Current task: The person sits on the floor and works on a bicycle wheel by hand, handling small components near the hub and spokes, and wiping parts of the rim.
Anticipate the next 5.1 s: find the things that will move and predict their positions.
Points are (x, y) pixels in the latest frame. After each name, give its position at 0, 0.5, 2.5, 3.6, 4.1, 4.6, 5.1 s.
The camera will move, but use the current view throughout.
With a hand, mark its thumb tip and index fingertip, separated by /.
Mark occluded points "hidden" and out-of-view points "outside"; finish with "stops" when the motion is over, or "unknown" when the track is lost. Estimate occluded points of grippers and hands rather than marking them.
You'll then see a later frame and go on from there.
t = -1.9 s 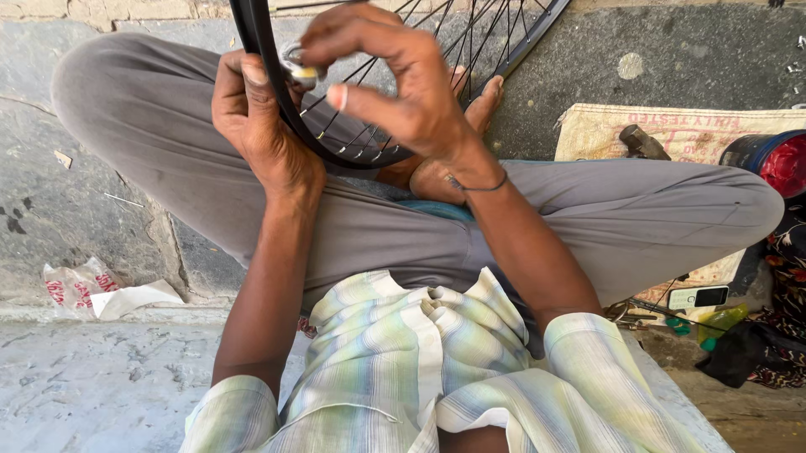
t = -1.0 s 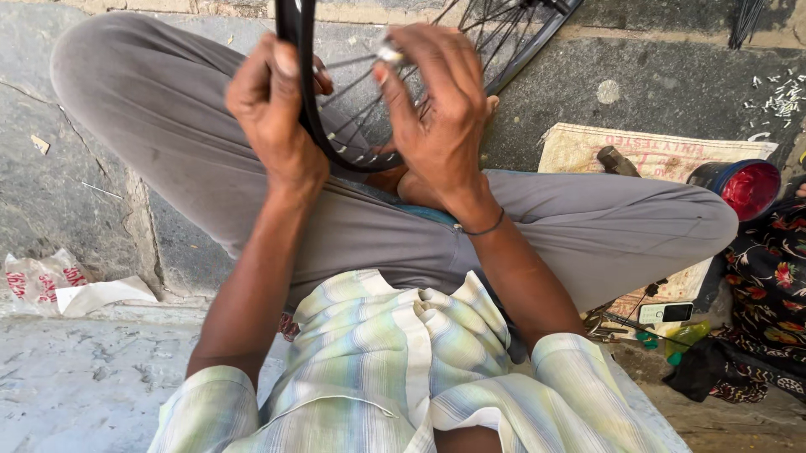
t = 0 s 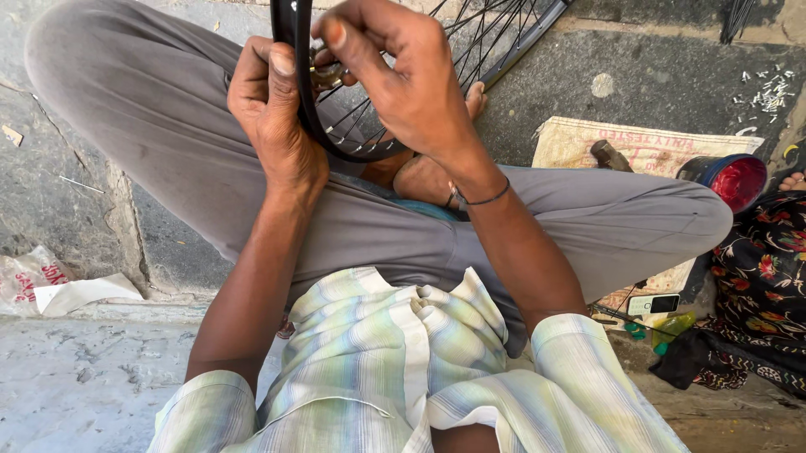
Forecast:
round metal spoke wrench: (327, 73) (333, 59) (348, 43) hidden (309, 17) (321, 24) (335, 32)
left hand: (282, 65)/(299, 76) (277, 48)/(297, 63) (291, 29)/(314, 45) (258, 21)/(279, 18) (259, 21)/(278, 18) (272, 14)/(287, 13) (295, 28)/(321, 4)
right hand: (337, 30)/(327, 31) (331, 94)/(322, 26) (352, 54)/(353, 34) unknown

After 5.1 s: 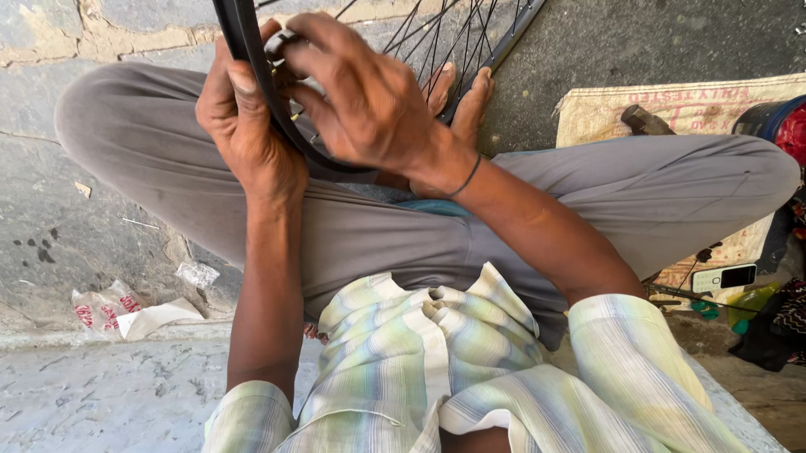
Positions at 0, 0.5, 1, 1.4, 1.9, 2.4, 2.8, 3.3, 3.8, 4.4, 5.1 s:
black spoked bicycle wheel: (384, 50) (398, 60) (371, 67) (373, 61) (369, 64) (379, 56) (381, 57) (377, 72) (365, 70) (382, 67) (385, 65)
round metal spoke wrench: (282, 60) (369, 18) (284, 78) (294, 80) (291, 84) (297, 80) (293, 82) (327, 41) (263, 74) (291, 72) (301, 47)
left hand: (243, 66)/(271, 35) (224, 4)/(255, 56) (234, 91)/(260, 84) (239, 88)/(271, 78) (241, 88)/(273, 80) (246, 90)/(269, 76) (243, 81)/(280, 75) (179, 18)/(227, 31) (211, 80)/(241, 94) (238, 75)/(269, 59) (250, 65)/(283, 48)
right hand: (293, 49)/(288, 14) (346, 49)/(359, 18) (305, 105)/(289, 78) (306, 88)/(294, 49) (323, 113)/(306, 65) (328, 81)/(293, 27) (311, 96)/(301, 81) (323, 81)/(332, 49) (297, 101)/(273, 47) (296, 92)/(308, 64) (310, 68)/(312, 43)

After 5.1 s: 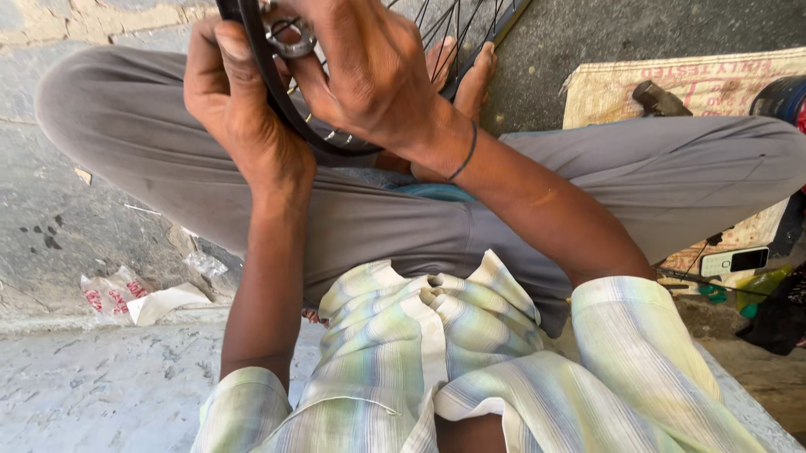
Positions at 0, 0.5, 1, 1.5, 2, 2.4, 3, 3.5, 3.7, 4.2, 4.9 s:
black spoked bicycle wheel: (378, 50) (383, 50) (390, 51) (395, 50) (402, 49) (404, 51) (400, 65) (372, 56) stops
round metal spoke wrench: (290, 33) (289, 42) (290, 37) (294, 23) (303, 38) (309, 48) (338, 76) (294, 79) (302, 80) (303, 84) (301, 77)
left hand: (238, 52)/(274, 35) (231, 59)/(263, 28) (227, 36)/(262, 37) (241, 48)/(279, 22) (243, 40)/(276, 29) (246, 44)/(280, 52) (281, 79)/(313, 79) (249, 83)/(277, 94) (242, 83)/(272, 89) (247, 90)/(275, 84) (247, 88)/(285, 92)
right hand: (300, 55)/(299, 27) (304, 51)/(305, 22) (301, 56)/(309, 32) (304, 61)/(319, 48) (314, 58)/(323, 44) (309, 61)/(309, 30) (358, 87)/(362, 28) (306, 62)/(308, 53) (306, 91)/(311, 61) (314, 114)/(296, 41) (314, 101)/(310, 48)

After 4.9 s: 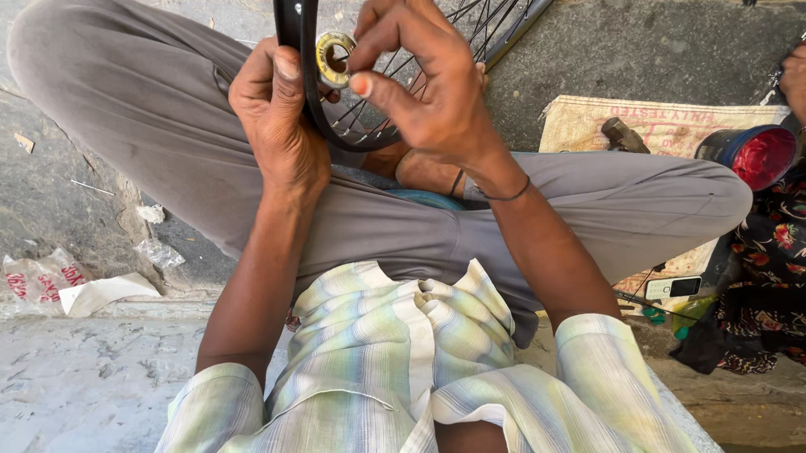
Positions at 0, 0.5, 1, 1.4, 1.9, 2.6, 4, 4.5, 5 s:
black spoked bicycle wheel: (405, 50) (413, 43) (415, 46) (424, 35) (432, 19) (443, 5) (408, 37) (411, 38) (413, 41)
round metal spoke wrench: (335, 59) (341, 65) (327, 77) outside outside outside (315, 51) stops
left hand: (278, 60)/(310, 71) (289, 65)/(315, 46) (253, 1)/(288, 24) outside/(289, 28) outside outside (253, 59)/(281, 59) (265, 61)/(290, 54) (255, 57)/(287, 65)
right hand: (344, 85)/(351, 30) (341, 83)/(351, 45) (338, 80)/(345, 46) (363, 18)/outside (317, 16)/outside (328, 0)/outside (334, 80)/(319, 19) (346, 73)/(319, 8) (327, 79)/(329, 26)

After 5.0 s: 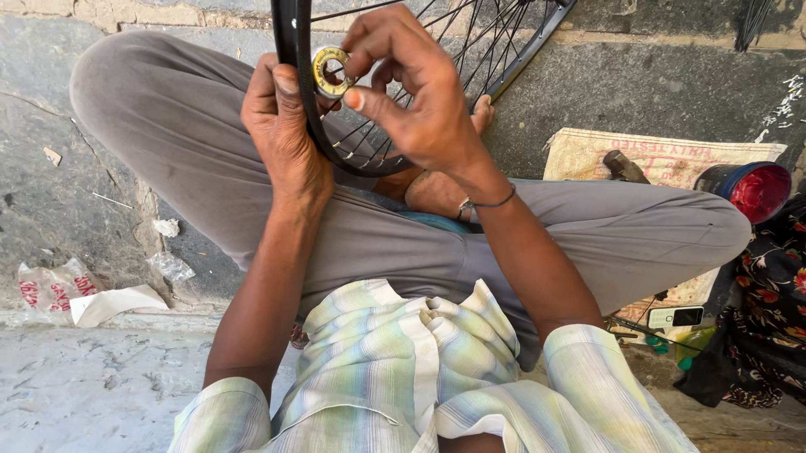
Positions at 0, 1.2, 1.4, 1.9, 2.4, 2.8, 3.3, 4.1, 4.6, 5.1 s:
black spoked bicycle wheel: (418, 63) (418, 65) (426, 68) (429, 75) (411, 62) (410, 67) (415, 70) (423, 71) (432, 72) (440, 68)
round metal spoke wrench: (332, 72) (330, 71) (348, 73) (371, 58) (330, 62) (333, 72) (342, 72) (353, 71) (358, 80) (357, 72)
left hand: (275, 77)/(303, 84) (289, 71)/(311, 42) (293, 71)/(321, 51) (273, 37)/(329, 49) (275, 66)/(289, 65) (273, 72)/(294, 73) (279, 69)/(302, 74) (296, 73)/(320, 59) (306, 75)/(330, 47) (322, 67)/(343, 46)
right hand: (339, 97)/(342, 50) (339, 74)/(348, 48) (350, 92)/(372, 84) (350, 90)/(374, 58) (361, 100)/(344, 30) (355, 99)/(341, 11) (357, 81)/(341, 8) (350, 83)/(360, 45) (356, 102)/(380, 81) (356, 69)/(375, 49)

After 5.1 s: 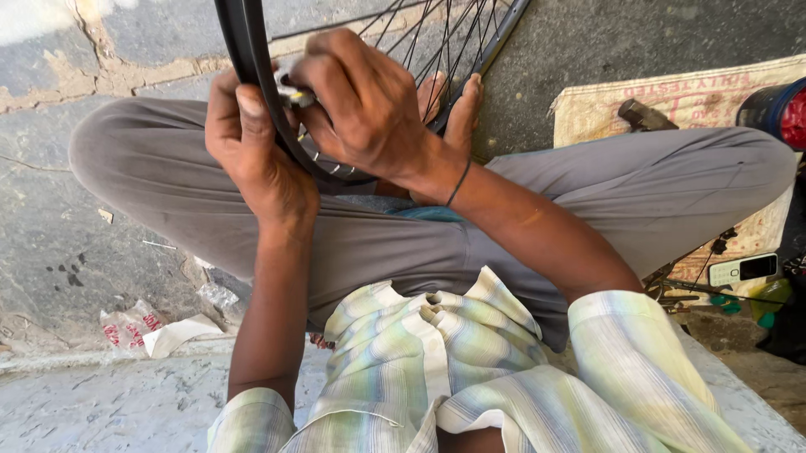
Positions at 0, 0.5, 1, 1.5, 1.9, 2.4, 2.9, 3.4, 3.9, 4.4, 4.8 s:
black spoked bicycle wheel: (375, 69) (365, 76) (370, 80) (370, 81) (364, 81) (362, 86) (369, 82) outside outside outside outside
round metal spoke wrench: (295, 92) (363, 56) (295, 101) (301, 102) (291, 95) (279, 89) (285, 94) (276, 115) (281, 110) (279, 109) (315, 96)
left hand: (254, 97)/(278, 71) (236, 86)/(283, 95) (241, 111)/(270, 110) (248, 116)/(280, 98) (238, 109)/(267, 79) (226, 97)/(267, 78) (232, 109)/(265, 88) (228, 123)/(265, 115) (239, 126)/(268, 133) (232, 122)/(264, 105) (237, 129)/(257, 106)
right hand: (296, 89)/(304, 67) (359, 84)/(382, 40) (308, 131)/(297, 95) (319, 106)/(287, 53) (303, 122)/(310, 60) (306, 106)/(302, 81) (296, 109)/(293, 94) (285, 128)/(287, 120) (294, 142)/(272, 94) (300, 133)/(283, 76) (295, 118)/(301, 85)

